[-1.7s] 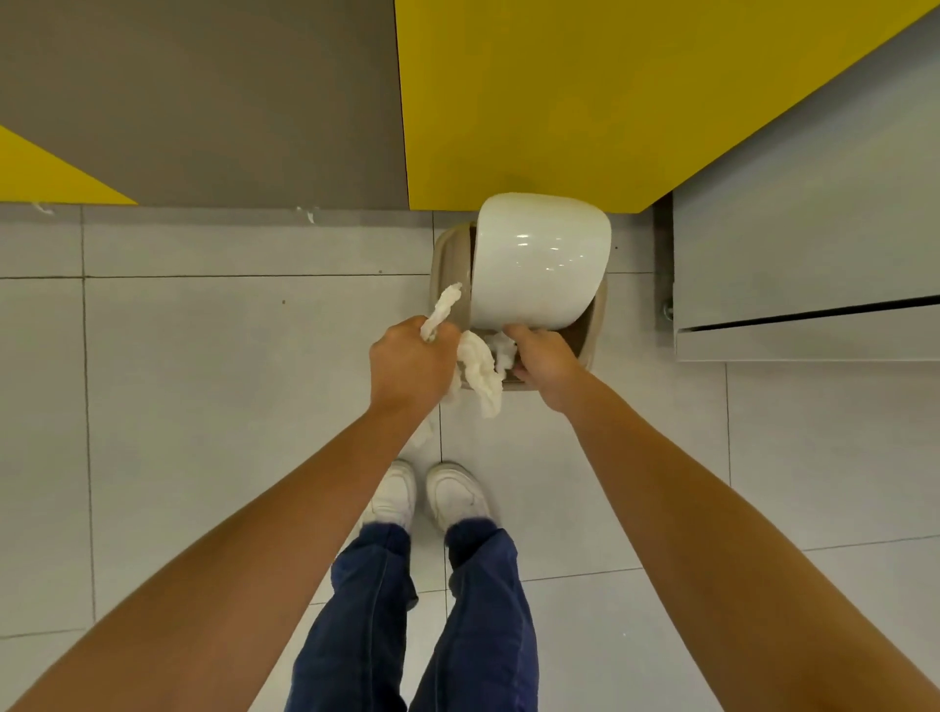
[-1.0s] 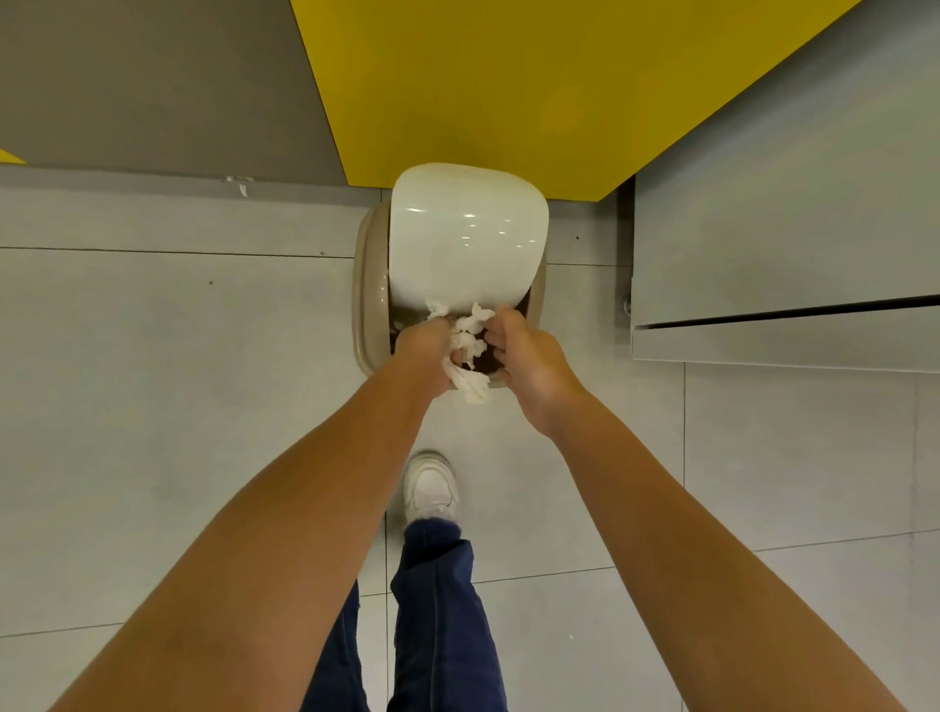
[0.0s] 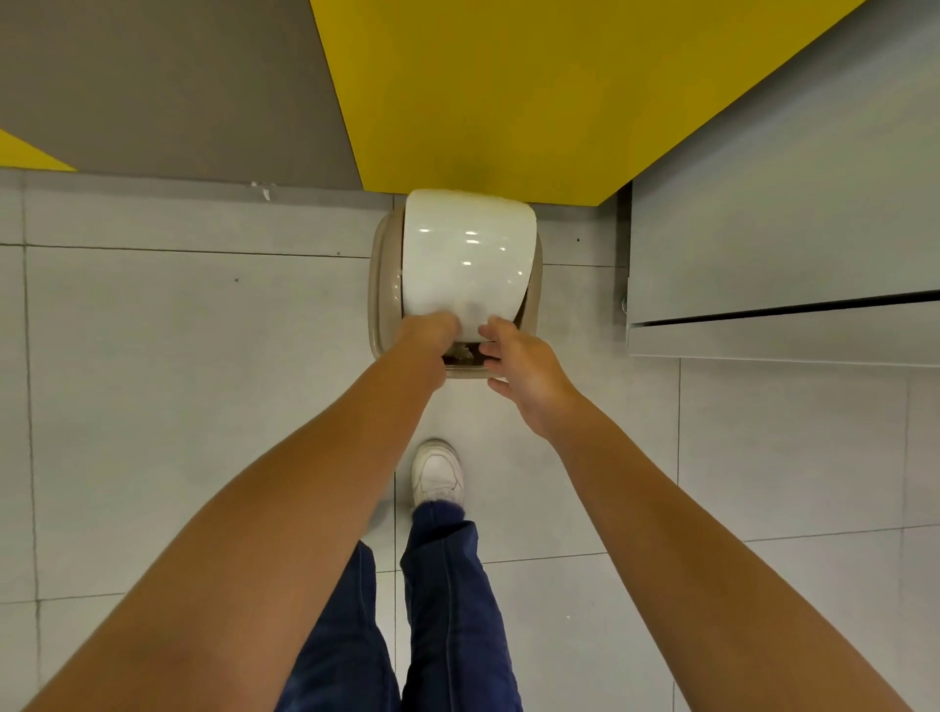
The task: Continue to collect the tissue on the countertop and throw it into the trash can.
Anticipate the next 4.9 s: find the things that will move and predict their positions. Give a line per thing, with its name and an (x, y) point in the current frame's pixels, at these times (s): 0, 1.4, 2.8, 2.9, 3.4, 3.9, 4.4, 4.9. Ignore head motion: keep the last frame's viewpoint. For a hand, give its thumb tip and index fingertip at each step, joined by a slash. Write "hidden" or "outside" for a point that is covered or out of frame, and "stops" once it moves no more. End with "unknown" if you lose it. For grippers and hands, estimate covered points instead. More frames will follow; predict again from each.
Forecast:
white swing lid of trash can: (467, 264) (465, 288) stops

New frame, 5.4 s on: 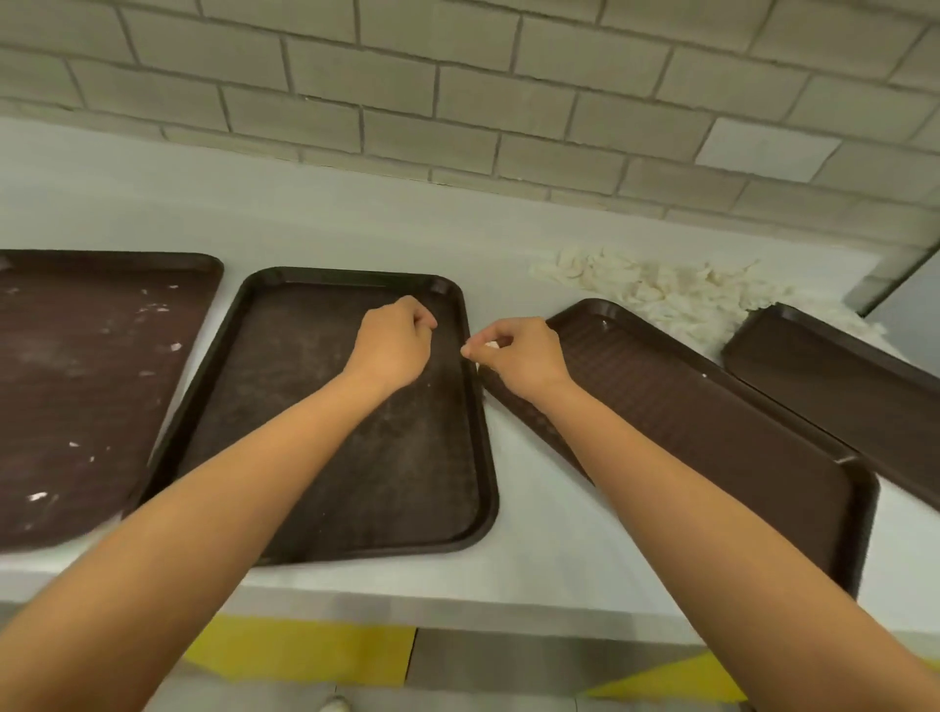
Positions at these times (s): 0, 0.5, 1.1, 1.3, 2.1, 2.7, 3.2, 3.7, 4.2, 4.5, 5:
small white tissue scrap: (489, 346) (586, 470) outside outside outside outside hidden hidden hidden hidden hidden
left hand: (420, 314)/(431, 317) (485, 436)/(503, 434) outside outside outside outside outside outside outside outside outside
right hand: (462, 345)/(466, 344) (553, 465)/(556, 465) outside outside outside outside outside outside outside outside outside

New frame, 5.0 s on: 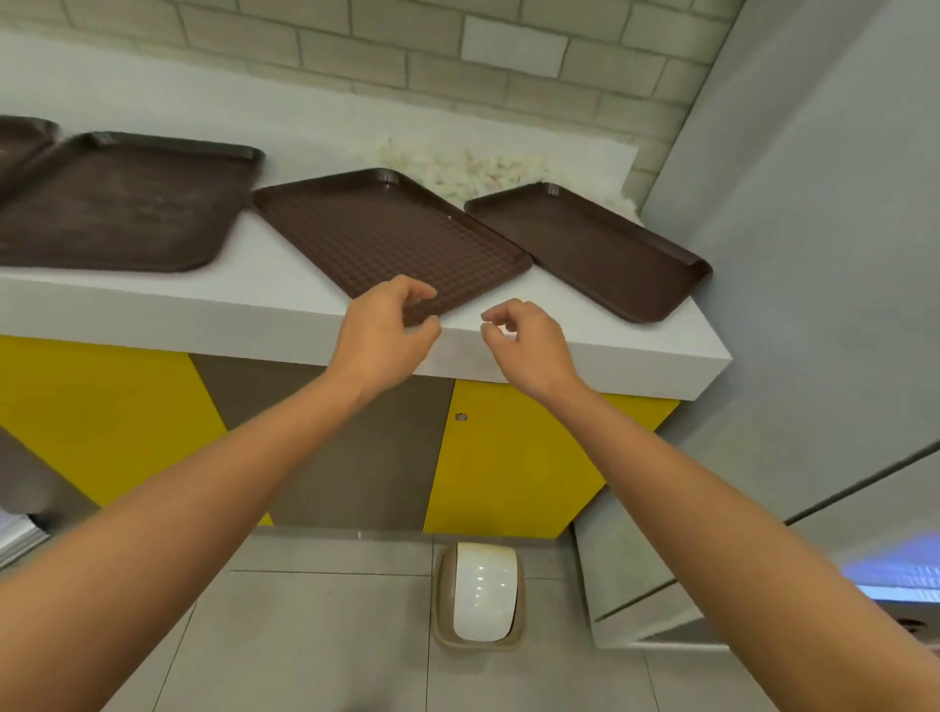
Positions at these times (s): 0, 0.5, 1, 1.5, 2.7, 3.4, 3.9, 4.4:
left hand: (436, 313)/(433, 285) (328, 176)/(323, 150) (342, 156)/(339, 141) (373, 143)/(371, 132) (391, 157)/(393, 149) (405, 157)/(399, 142) (397, 154)/(391, 163) (387, 133)/(379, 140)
right hand: (488, 322)/(482, 315) (381, 204)/(384, 199) (384, 178)/(389, 178) (429, 171)/(441, 162) (434, 172)/(442, 174) (432, 135)/(451, 149) (435, 144)/(451, 160) (433, 140)/(442, 147)

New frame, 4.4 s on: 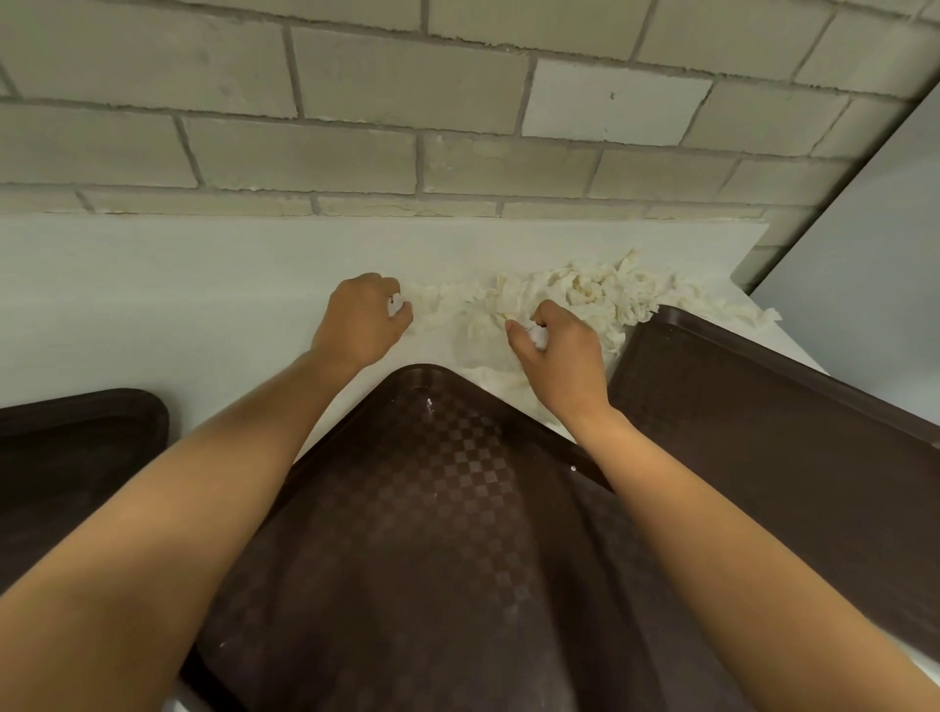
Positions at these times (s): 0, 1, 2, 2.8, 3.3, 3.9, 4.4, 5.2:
bunch of crumpled white tissue: (397, 304) (420, 413) hidden hidden hidden outside outside outside
bunch of crumpled white tissue: (533, 336) (517, 406) outside outside outside outside outside hidden
left hand: (404, 296)/(391, 312) (399, 330)/(394, 357) outside outside outside outside outside outside
right hand: (512, 319)/(535, 334) (534, 354)/(540, 361) outside outside outside outside outside outside

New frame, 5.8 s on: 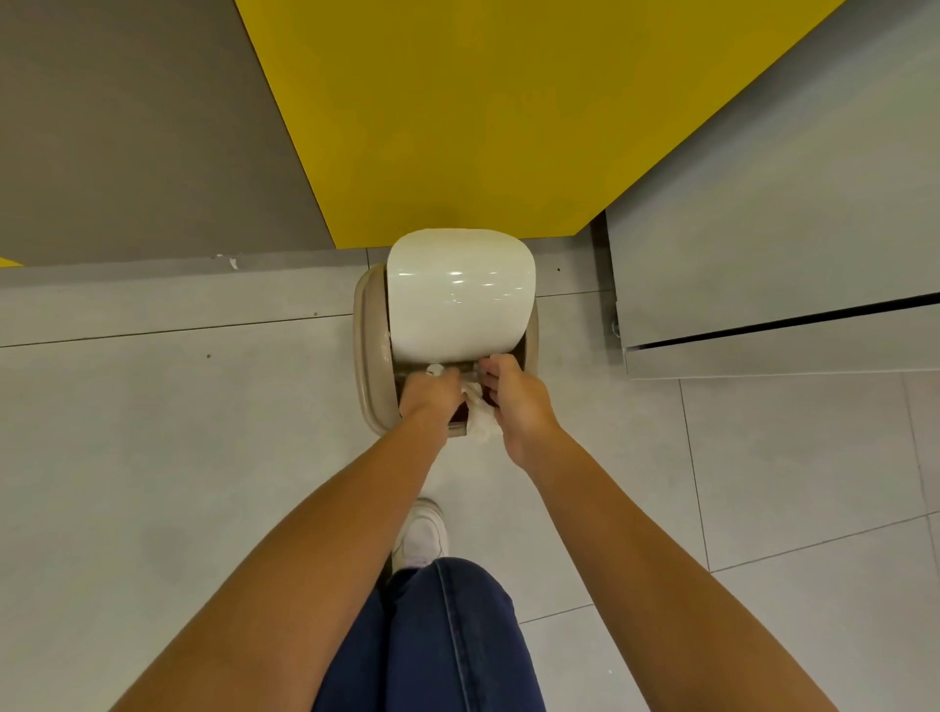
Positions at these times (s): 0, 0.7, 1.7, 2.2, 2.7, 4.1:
white swing lid of trash can: (460, 295) (463, 318) (463, 335) stops
left hand: (456, 373)/(450, 380) (459, 405)/(457, 386) unknown

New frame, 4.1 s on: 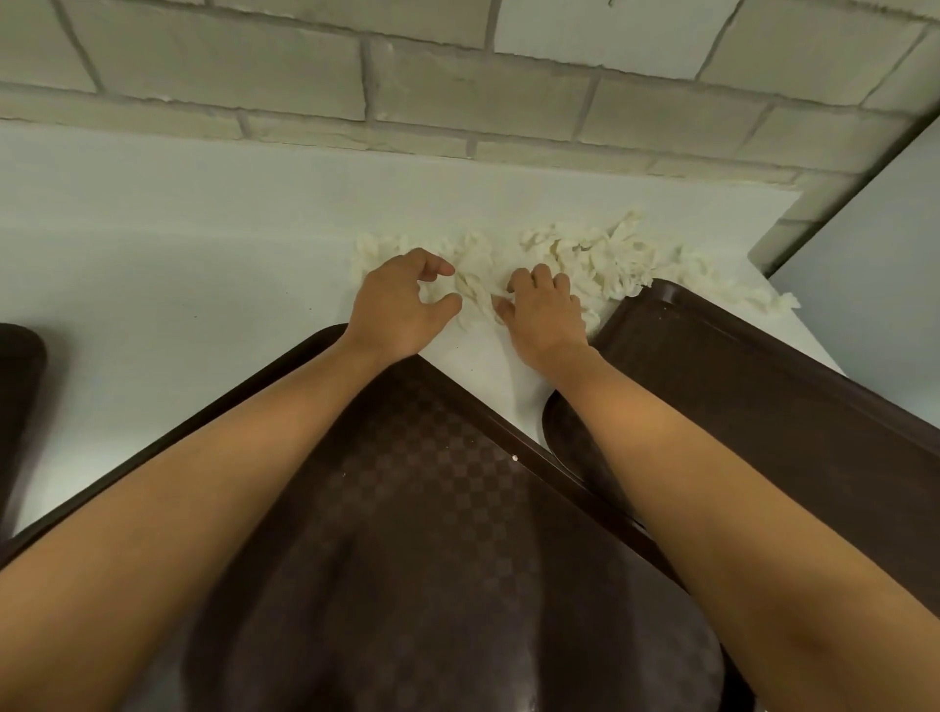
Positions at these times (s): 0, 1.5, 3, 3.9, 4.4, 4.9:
bunch of crumpled white tissue: (399, 252) (465, 291) (612, 626) outside outside outside
bunch of crumpled white tissue: (514, 291) (550, 287) (797, 690) hidden outside outside
left hand: (458, 292)/(450, 267) (454, 262)/(436, 273) (624, 641)/outside unknown
right hand: (501, 291)/(516, 280) (525, 261)/(548, 289) (856, 656)/outside unknown

